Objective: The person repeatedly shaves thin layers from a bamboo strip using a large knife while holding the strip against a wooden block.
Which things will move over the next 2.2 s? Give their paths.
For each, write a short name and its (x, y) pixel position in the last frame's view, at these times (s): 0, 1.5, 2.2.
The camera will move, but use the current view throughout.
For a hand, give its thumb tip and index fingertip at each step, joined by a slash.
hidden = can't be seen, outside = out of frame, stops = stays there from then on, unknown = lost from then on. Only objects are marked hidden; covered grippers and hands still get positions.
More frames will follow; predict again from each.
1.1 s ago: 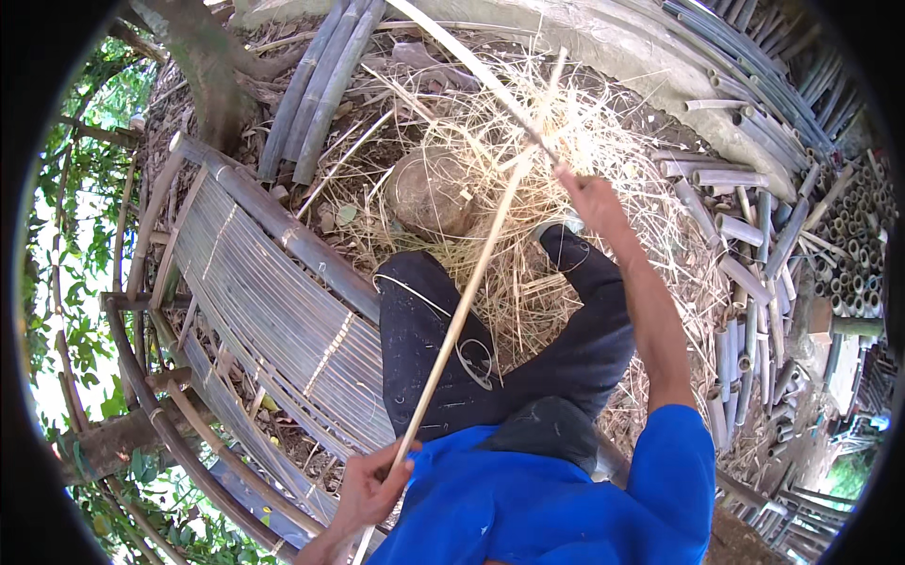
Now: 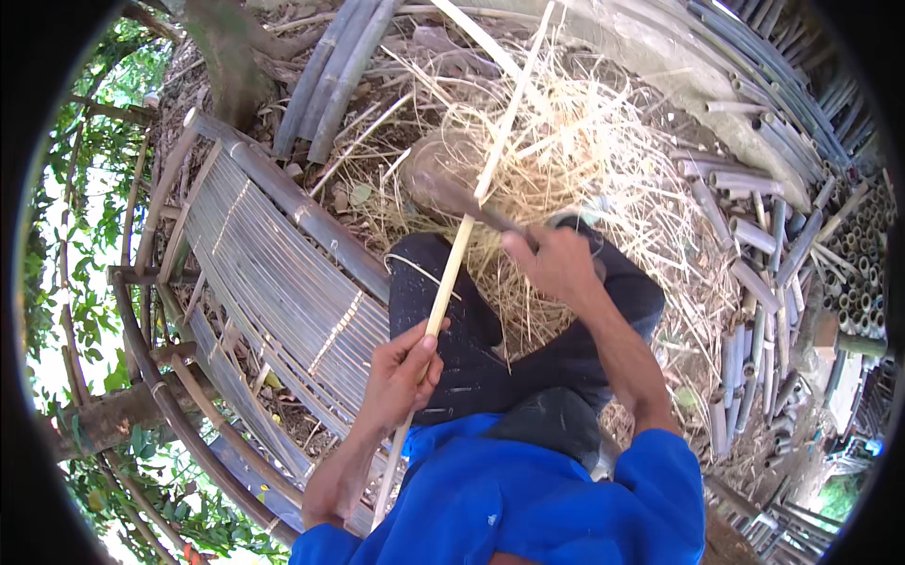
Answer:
long pale bamboo strip: (454, 266) (318, 263) (369, 178)
large knife with dark handle: (502, 223) (487, 206) (488, 207)
left hand: (430, 338)/(446, 328) (169, 362)/(186, 304) (261, 203)/(271, 200)
right hand: (503, 244)/(531, 251) (471, 194)/(474, 207) (491, 227)/(489, 217)

